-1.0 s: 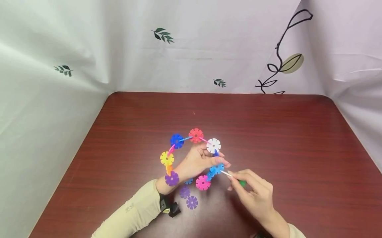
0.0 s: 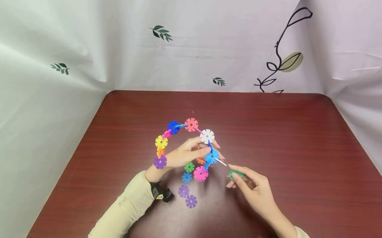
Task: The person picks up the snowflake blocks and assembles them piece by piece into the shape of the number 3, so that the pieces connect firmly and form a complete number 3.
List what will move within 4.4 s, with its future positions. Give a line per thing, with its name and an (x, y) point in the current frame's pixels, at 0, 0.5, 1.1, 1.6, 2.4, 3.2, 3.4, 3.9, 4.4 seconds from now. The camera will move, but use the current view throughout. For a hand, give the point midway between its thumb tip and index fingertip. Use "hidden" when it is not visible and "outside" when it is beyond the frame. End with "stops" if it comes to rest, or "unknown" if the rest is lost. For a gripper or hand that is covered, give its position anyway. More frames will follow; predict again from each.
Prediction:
multicolored snowflake block chain: (207, 136) (208, 140) (208, 139) (210, 140) (215, 141) (234, 126) (236, 126) (240, 129) (239, 128)
left hand: (215, 154) (215, 157) (215, 156) (216, 157) (223, 155) (198, 114) (198, 115) (198, 112) (225, 147)
right hand: (230, 174) (228, 174) (230, 175) (230, 171) (229, 171) (231, 150) (231, 151) stops

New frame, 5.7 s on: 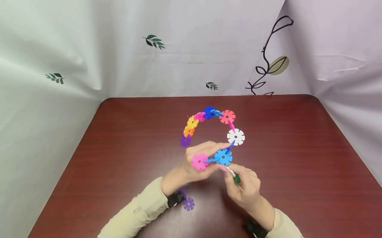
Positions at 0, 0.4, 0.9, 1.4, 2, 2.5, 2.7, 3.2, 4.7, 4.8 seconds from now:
multicolored snowflake block chain: (236, 137) (230, 135) (230, 136) (227, 139) (220, 133) (220, 133) (217, 129) (218, 130) (213, 142) (219, 146)
left hand: (225, 158) (223, 160) (223, 163) (222, 163) (214, 156) (216, 156) (215, 151) (216, 152) (209, 166) (214, 167)
right hand: (225, 171) (226, 165) (226, 166) (224, 166) (235, 153) (238, 150) (235, 148) (229, 147) (221, 161) (224, 165)

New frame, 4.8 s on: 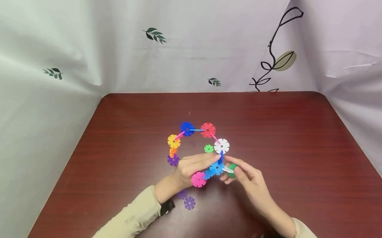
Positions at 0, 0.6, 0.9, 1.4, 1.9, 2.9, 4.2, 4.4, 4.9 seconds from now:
multicolored snowflake block chain: (221, 146) (227, 149) (215, 143) (205, 136) (201, 135) (206, 148) (210, 154) (204, 151) (195, 144)
left hand: (216, 168) (212, 155) (209, 132) (213, 147) (209, 146) (211, 166) (214, 173) (210, 170) (201, 161)
right hand: (226, 166) (233, 174) (223, 167) (209, 156) (206, 163) (214, 176) (213, 185) (214, 181) (213, 153)

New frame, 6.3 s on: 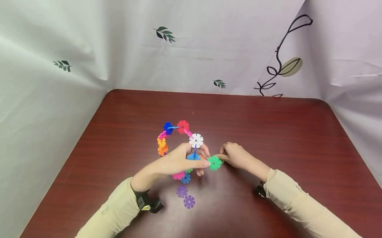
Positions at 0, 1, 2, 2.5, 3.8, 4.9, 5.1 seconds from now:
multicolored snowflake block chain: (196, 141) (194, 138) (220, 150) (222, 148) (216, 142) stops
light green snowflake block: hidden (225, 166) (242, 175) (244, 173) (242, 170) (238, 169) (237, 170)
left hand: (207, 163) (209, 155) (230, 165) (231, 163) (223, 154) (225, 158) (224, 157)
right hand: (218, 159) (223, 172) (237, 182) (239, 182) (236, 178) (230, 175) (231, 176)

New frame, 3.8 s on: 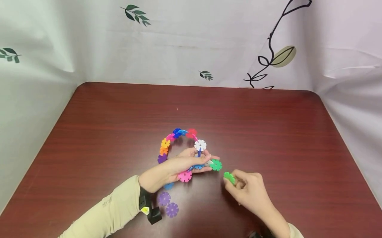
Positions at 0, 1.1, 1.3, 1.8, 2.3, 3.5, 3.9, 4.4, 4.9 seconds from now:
light green snowflake block: (229, 177) (225, 177) (224, 177) (225, 176) (222, 176) (218, 176) (216, 177) (225, 175) (224, 176)
left hand: (208, 159) (210, 164) (210, 163) (209, 163) (209, 165) (209, 169) (208, 167) (209, 151) (207, 154)
right hand: (223, 186) (216, 184) (218, 184) (218, 184) (214, 183) (215, 184) (210, 183) (212, 180) (219, 186)

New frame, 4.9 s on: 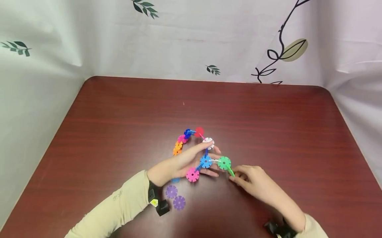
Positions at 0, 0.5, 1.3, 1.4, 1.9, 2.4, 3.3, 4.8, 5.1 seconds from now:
multicolored snowflake block chain: (208, 143) (207, 146) (206, 146) (204, 146) (205, 152) (210, 157) (215, 158) (216, 154) (216, 155)
light green snowflake block: (231, 172) (229, 172) (229, 172) (227, 171) (229, 171) (234, 178) (230, 190) (235, 183) (235, 183)
purple snowflake block: (179, 203) (176, 205) (200, 201) (203, 201) (227, 181) (234, 187) (238, 197) (235, 191) (236, 191)
left hand: (214, 149) (215, 149) (216, 163) (215, 163) (215, 169) (175, 157) (228, 189) (232, 185) (232, 184)
right hand: (226, 182) (171, 212) (193, 208) (202, 206) (224, 176) (229, 184) (229, 200) (239, 188) (242, 188)

